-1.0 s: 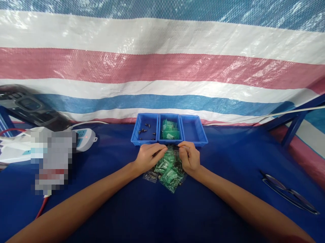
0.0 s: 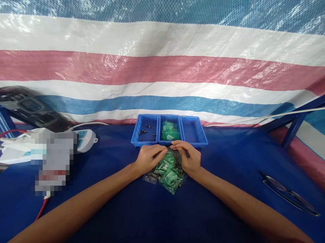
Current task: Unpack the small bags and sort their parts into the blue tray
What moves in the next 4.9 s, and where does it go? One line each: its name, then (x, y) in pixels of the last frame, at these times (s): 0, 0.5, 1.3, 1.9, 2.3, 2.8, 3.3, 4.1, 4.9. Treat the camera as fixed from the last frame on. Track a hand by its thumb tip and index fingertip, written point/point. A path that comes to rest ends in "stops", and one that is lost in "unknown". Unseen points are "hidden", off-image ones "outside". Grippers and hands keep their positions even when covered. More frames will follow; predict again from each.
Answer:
right hand: (180, 148)/(175, 147) (177, 150)/(174, 148) (172, 154)/(172, 152) (172, 152)/(171, 150) (172, 152)/(171, 149) (173, 151)/(171, 149) (174, 151)/(171, 149) (175, 150)/(172, 147) (178, 151)/(173, 151)

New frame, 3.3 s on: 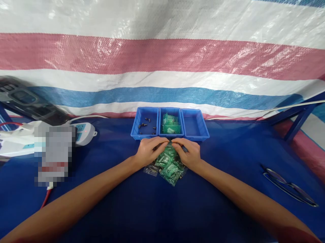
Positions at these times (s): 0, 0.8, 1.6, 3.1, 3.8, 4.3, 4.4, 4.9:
right hand: (174, 145)/(171, 142) (175, 144)/(172, 140) (178, 144)/(173, 145) (180, 145)/(174, 144) (184, 144)/(176, 146) (176, 144)/(175, 138) stops

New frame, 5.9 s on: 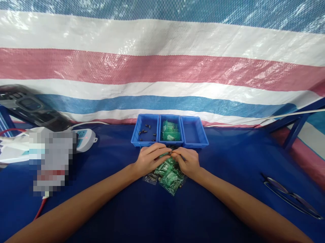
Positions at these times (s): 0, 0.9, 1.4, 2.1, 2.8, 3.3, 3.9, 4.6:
small green plastic bag of parts: (166, 167) (166, 167) (166, 167) (166, 167) (166, 167) (167, 165) (166, 163) (169, 151)
small black component: (171, 153) (168, 146) (148, 125) (149, 127) stops
left hand: (169, 156)/(172, 150) (164, 151)/(168, 147) (145, 123)/(145, 115) (149, 161)/(146, 157) (164, 157)/(154, 158) (162, 156)/(156, 157) (160, 154)/(160, 157) (163, 140)/(165, 142)
right hand: (173, 153)/(171, 155) (175, 152)/(174, 158) (175, 152)/(174, 159) (175, 153)/(175, 160) (175, 152)/(174, 160) (174, 153)/(175, 160) (174, 153)/(175, 159) (176, 151)/(178, 157)

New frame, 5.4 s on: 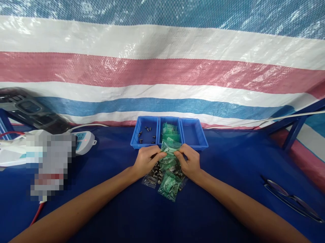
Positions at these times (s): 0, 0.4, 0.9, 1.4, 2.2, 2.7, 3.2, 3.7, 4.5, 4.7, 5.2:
left hand: (166, 153)/(156, 161) (165, 153)/(158, 160) (165, 153)/(163, 158) (164, 154)/(158, 164) (166, 155)/(158, 160) (167, 156)/(167, 153) (165, 155)/(163, 157) (167, 156)/(165, 157) (164, 155)/(166, 151) stops
right hand: (176, 152)/(180, 160) (176, 152)/(179, 160) (176, 151)/(177, 157) (175, 153)/(176, 159) (173, 157)/(174, 160) (174, 156)/(177, 163) (172, 158)/(173, 163) (172, 157)/(170, 156) (172, 156)/(172, 161) (172, 156)/(172, 160) (173, 156)/(172, 158)

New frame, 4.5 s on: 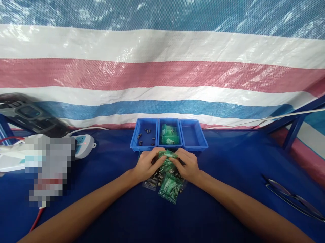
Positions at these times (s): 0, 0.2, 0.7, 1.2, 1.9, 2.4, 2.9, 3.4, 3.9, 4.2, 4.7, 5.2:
left hand: (164, 157)/(166, 153) (165, 157)/(166, 153) (165, 156)/(165, 152) (165, 157)/(166, 153) (165, 156)/(166, 152) (165, 156)/(166, 152) (165, 156)/(166, 153) (165, 156)/(166, 152) (165, 156)/(167, 152) (165, 156)/(166, 152) (167, 156)/(164, 157) (168, 161)/(163, 164)

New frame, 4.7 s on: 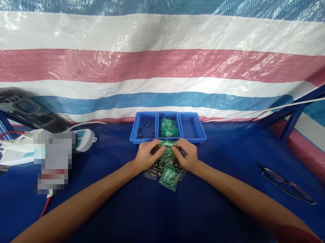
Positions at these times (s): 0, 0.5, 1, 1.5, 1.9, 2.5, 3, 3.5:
left hand: (165, 147)/(163, 148) (167, 152)/(161, 155) (165, 148)/(157, 154) (165, 151)/(161, 156) (164, 148)/(160, 156) (163, 151)/(161, 157) (164, 151)/(164, 149) (163, 151)/(161, 155)
right hand: (174, 148)/(173, 151) (173, 147)/(174, 154) (172, 149)/(174, 155) (172, 148)/(175, 155) (172, 149)/(175, 156) (171, 150)/(169, 154) (169, 151)/(168, 155) (171, 151)/(168, 150)

